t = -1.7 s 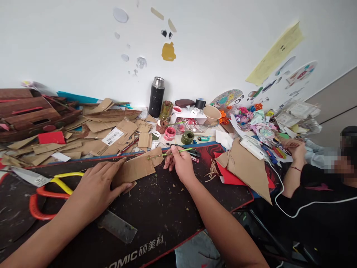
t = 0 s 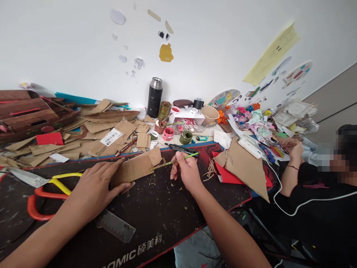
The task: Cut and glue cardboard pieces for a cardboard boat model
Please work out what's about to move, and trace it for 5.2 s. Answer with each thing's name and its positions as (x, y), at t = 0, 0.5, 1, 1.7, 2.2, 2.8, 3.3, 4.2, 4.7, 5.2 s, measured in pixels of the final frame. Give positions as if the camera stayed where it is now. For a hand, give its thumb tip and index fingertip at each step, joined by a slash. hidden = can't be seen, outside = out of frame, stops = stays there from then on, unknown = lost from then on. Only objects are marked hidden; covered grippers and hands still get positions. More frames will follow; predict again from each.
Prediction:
green-handled paintbrush: (176, 162) (175, 164) (170, 165) (175, 164) (167, 166) (164, 157) (167, 162) (166, 159) (168, 157) (165, 151)
right hand: (176, 151)/(172, 162) (177, 152)/(174, 164) (171, 153)/(168, 165) (176, 153)/(173, 164) (168, 154)/(166, 165) (165, 146)/(162, 158) (166, 150)/(163, 162) (166, 147)/(164, 159) (169, 145)/(167, 157) (164, 141)/(162, 152)

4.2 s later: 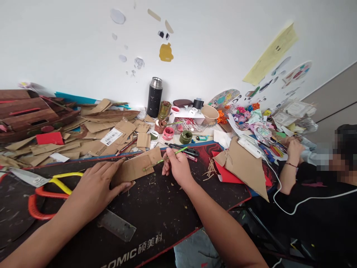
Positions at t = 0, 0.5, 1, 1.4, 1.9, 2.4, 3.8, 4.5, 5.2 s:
green-handled paintbrush: (166, 159) (168, 156) (165, 151) (168, 157) (169, 151) (174, 161) (173, 158) (167, 160) (168, 160)
right hand: (167, 146)/(164, 158) (170, 145)/(167, 157) (165, 140)/(162, 151) (169, 145)/(167, 158) (170, 140)/(168, 151) (176, 148)/(174, 161) (174, 147)/(170, 159) (167, 149)/(165, 162) (169, 148)/(166, 161)

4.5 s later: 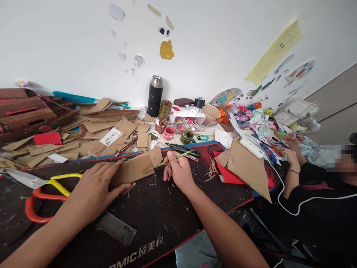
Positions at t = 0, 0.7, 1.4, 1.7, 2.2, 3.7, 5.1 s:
green-handled paintbrush: (168, 161) (169, 161) (171, 164) (169, 166) (177, 164) (163, 167) (162, 166)
right hand: (168, 150)/(166, 163) (170, 148)/(167, 161) (173, 151)/(171, 164) (171, 152)/(168, 166) (179, 152)/(176, 165) (164, 154)/(162, 167) (163, 153)/(161, 166)

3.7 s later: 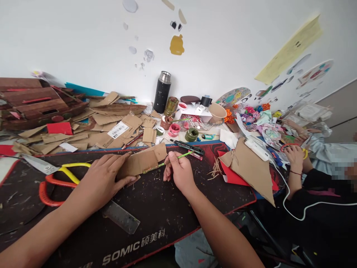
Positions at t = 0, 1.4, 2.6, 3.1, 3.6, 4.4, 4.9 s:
green-handled paintbrush: (168, 162) (167, 161) (161, 162) (167, 159) (172, 156) (160, 161) (161, 160)
left hand: (137, 177)/(133, 154) (130, 177)/(133, 156) (130, 177)/(133, 155) (132, 177)/(133, 155) (135, 180)/(134, 155) (128, 176)/(134, 156) (133, 178)/(134, 155)
right hand: (169, 150)/(166, 163) (169, 149)/(166, 161) (162, 149)/(160, 162) (169, 146)/(166, 159) (173, 144)/(171, 157) (161, 148)/(159, 161) (163, 147)/(161, 160)

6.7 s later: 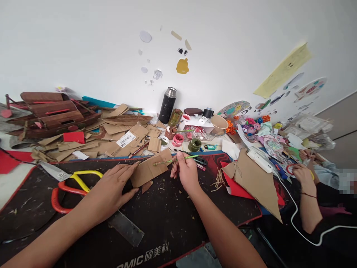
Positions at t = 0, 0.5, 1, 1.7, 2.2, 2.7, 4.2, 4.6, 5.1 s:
green-handled paintbrush: (176, 160) (167, 156) (178, 155) (182, 168) (176, 164) (172, 163) (210, 141) (210, 143) (211, 144)
right hand: (178, 149)/(174, 161) (168, 146)/(165, 157) (178, 145)/(174, 156) (182, 156)/(178, 169) (176, 152)/(174, 164) (171, 153)/(168, 164) (208, 133)/(206, 139) (208, 138)/(208, 145) (210, 139)/(208, 148)

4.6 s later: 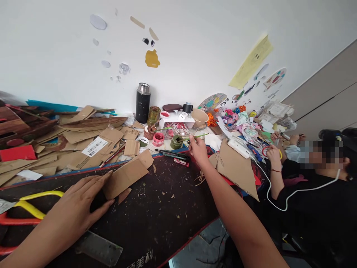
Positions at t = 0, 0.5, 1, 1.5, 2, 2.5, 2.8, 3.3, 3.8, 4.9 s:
rectangular cardboard strip with white label: (126, 178) (125, 178) (125, 178) (127, 176) (126, 176) (122, 183) (122, 183) (122, 181) (118, 175) (106, 192)
left hand: (113, 199)/(111, 174) (112, 200)/(111, 174) (112, 199)/(111, 175) (112, 196)/(111, 170) (108, 190)/(103, 161) (100, 187)/(98, 164) (106, 192)/(112, 186) (113, 204)/(113, 204) (107, 191)/(106, 195) (73, 204)/(69, 202)
right hand: (188, 134)/(190, 140) (190, 134)/(189, 143) (188, 139)/(189, 145) (178, 140)/(169, 152) (153, 127)/(137, 136) (151, 125)/(142, 140) (158, 124)/(149, 137) (153, 125)/(143, 139) (151, 127)/(143, 141) (151, 129)/(147, 142)

